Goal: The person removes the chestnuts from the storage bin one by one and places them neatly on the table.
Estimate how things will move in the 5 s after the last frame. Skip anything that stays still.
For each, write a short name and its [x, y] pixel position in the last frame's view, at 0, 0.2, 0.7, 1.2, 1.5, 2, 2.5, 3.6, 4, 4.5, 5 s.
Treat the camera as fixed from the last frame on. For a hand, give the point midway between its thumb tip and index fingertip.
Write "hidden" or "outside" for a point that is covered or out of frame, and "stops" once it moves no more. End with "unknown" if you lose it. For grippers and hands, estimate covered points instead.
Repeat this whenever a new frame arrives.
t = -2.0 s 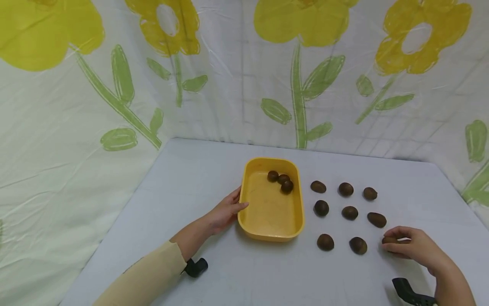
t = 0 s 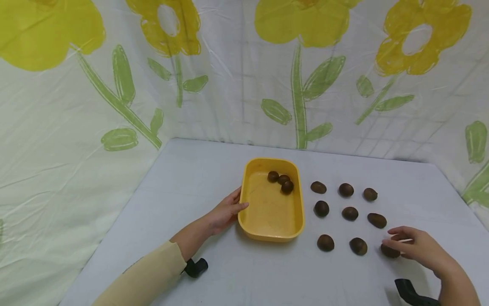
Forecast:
brown chestnut: [273, 177] [273, 177] [273, 177] [273, 177] [273, 177] [273, 177] [273, 177] [272, 176] [267, 176] stops
right hand: [383, 237] [384, 234] [380, 222] [349, 193] [327, 179] [301, 172] [284, 169] [267, 174] [261, 181] [256, 184] [255, 176]

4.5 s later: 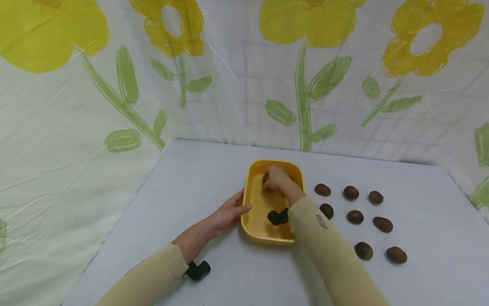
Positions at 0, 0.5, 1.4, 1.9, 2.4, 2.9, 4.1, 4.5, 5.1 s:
brown chestnut: [267, 178] [266, 178] [296, 183] [314, 201] [332, 221] [337, 251] [335, 280] stops
right hand: [259, 186] [258, 178] [288, 184] [307, 201] [322, 220] [326, 250] [326, 282] [329, 277] [334, 228]

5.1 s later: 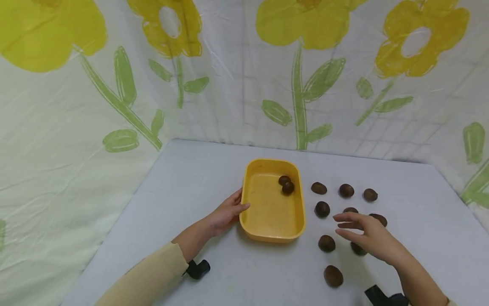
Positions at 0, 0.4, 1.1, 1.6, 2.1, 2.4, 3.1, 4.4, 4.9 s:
brown chestnut: [288, 188] [288, 188] [288, 188] [285, 187] [272, 198] [265, 195] [265, 183] [299, 193] [337, 222]
right hand: [331, 225] [317, 193] [282, 174] [275, 183] [263, 200] [256, 194] [257, 180] [292, 189] [330, 218]

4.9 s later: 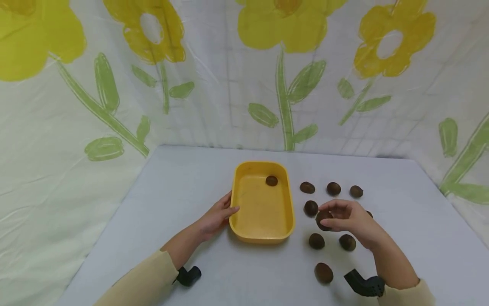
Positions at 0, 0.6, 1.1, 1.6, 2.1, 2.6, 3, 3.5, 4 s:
brown chestnut: [325, 220] [344, 251] [352, 272] [352, 276] stops
right hand: [317, 216] [337, 248] [343, 268] [343, 276] [345, 275] [349, 264] [354, 239] [341, 196] [312, 172]

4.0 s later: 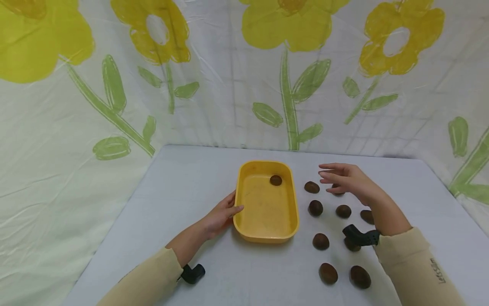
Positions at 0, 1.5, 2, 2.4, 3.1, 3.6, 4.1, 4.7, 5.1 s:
brown chestnut: [276, 180] [276, 180] [274, 180] [272, 189] [259, 188] [260, 183] [277, 186] [324, 191] [346, 203]
right hand: [317, 171] [267, 173] [264, 178] [264, 191] [251, 189] [252, 183] [271, 184] [316, 188] [341, 202]

